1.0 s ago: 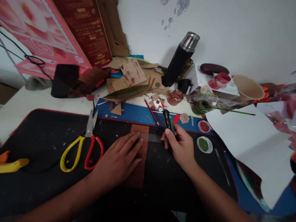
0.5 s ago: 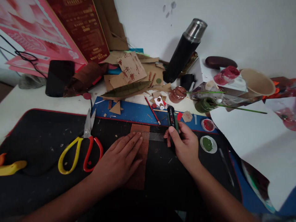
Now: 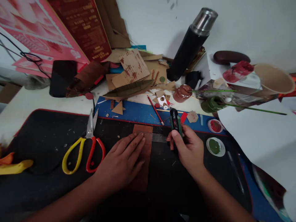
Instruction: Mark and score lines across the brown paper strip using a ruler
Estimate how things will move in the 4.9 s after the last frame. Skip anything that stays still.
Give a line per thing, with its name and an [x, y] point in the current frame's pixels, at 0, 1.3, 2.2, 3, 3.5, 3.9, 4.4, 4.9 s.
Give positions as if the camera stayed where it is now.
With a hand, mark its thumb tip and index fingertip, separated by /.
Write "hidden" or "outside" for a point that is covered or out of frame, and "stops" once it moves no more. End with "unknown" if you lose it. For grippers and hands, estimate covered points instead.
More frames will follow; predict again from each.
green and black utility knife: [175, 123] [171, 126] [167, 129] [168, 128] [158, 137] [160, 138] [155, 135] [154, 134]
right hand: [172, 130]/[170, 134] [169, 132]/[168, 137] [165, 135]/[164, 133] [165, 134]/[164, 135] [157, 142]/[154, 137] [161, 142]/[157, 136] [159, 140]/[157, 134] [158, 138]/[158, 135]

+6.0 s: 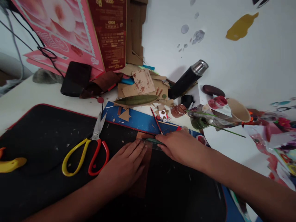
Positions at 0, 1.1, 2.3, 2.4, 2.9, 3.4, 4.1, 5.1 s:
green and black utility knife: [155, 141] [158, 143] [161, 143] [161, 143] [162, 143] [155, 142] stops
right hand: [161, 145]/[161, 144] [164, 145]/[163, 144] [168, 147]/[167, 145] [168, 147]/[167, 145] [168, 146]/[167, 144] [162, 145]/[162, 144] [160, 145]/[160, 143] [164, 141]/[161, 141]

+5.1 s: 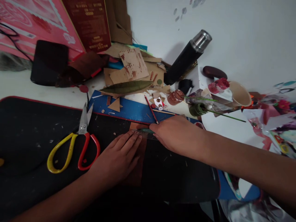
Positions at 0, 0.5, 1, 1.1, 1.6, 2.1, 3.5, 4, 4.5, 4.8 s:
green and black utility knife: [148, 131] [150, 131] [152, 132] [153, 132] [156, 133] [152, 133] [148, 131] [147, 131] stops
right hand: [159, 131]/[156, 131] [161, 133]/[159, 133] [162, 135]/[161, 133] [163, 134]/[162, 134] [163, 135]/[162, 133] [159, 136]/[158, 134] [156, 134]/[156, 132] stops

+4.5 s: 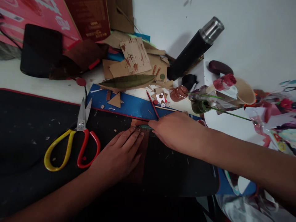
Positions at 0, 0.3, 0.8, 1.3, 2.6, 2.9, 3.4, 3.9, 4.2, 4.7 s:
green and black utility knife: [147, 127] [148, 127] [149, 128] [153, 128] [160, 127] [159, 131] [155, 130] [153, 129] stops
right hand: [159, 129]/[155, 128] [159, 129]/[156, 129] [161, 130]/[159, 130] [164, 131]/[162, 131] [168, 131]/[168, 129] [167, 134]/[166, 132] [163, 133]/[162, 131] [161, 132]/[160, 130] [161, 132]/[160, 130] [158, 131]/[158, 130]

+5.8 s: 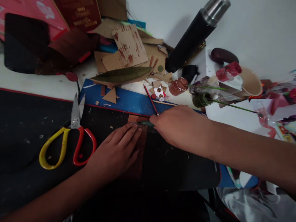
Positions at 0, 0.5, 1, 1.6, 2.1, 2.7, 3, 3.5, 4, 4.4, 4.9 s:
green and black utility knife: [148, 123] [151, 124] [152, 124] [153, 125] [153, 124] [157, 125] [156, 125] [152, 124] [153, 125] [153, 125] [149, 123]
right hand: [161, 124]/[158, 125] [164, 125]/[161, 126] [163, 126]/[162, 127] [164, 126]/[164, 127] [164, 127]/[163, 126] [165, 129]/[165, 127] [164, 128]/[164, 128] [163, 126]/[161, 126] [165, 127]/[162, 126] [164, 127]/[160, 125] [159, 127]/[158, 124]

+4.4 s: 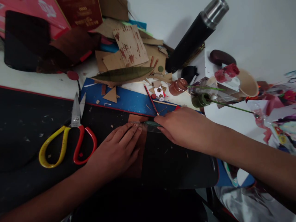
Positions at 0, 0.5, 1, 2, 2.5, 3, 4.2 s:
green and black utility knife: [153, 124] [150, 123] [148, 123] [149, 123] [153, 124] [154, 130] [159, 127]
left hand: [138, 146]/[142, 130] [138, 146]/[142, 130] [138, 146]/[142, 129] [138, 145]/[142, 128] [138, 146]/[142, 129] [138, 147]/[141, 131] [138, 131]/[140, 114]
right hand: [164, 126]/[160, 125] [160, 126]/[159, 124] [157, 125]/[155, 124] [164, 124]/[158, 124] [166, 127]/[162, 126] [156, 135]/[153, 128] [158, 134]/[158, 125]

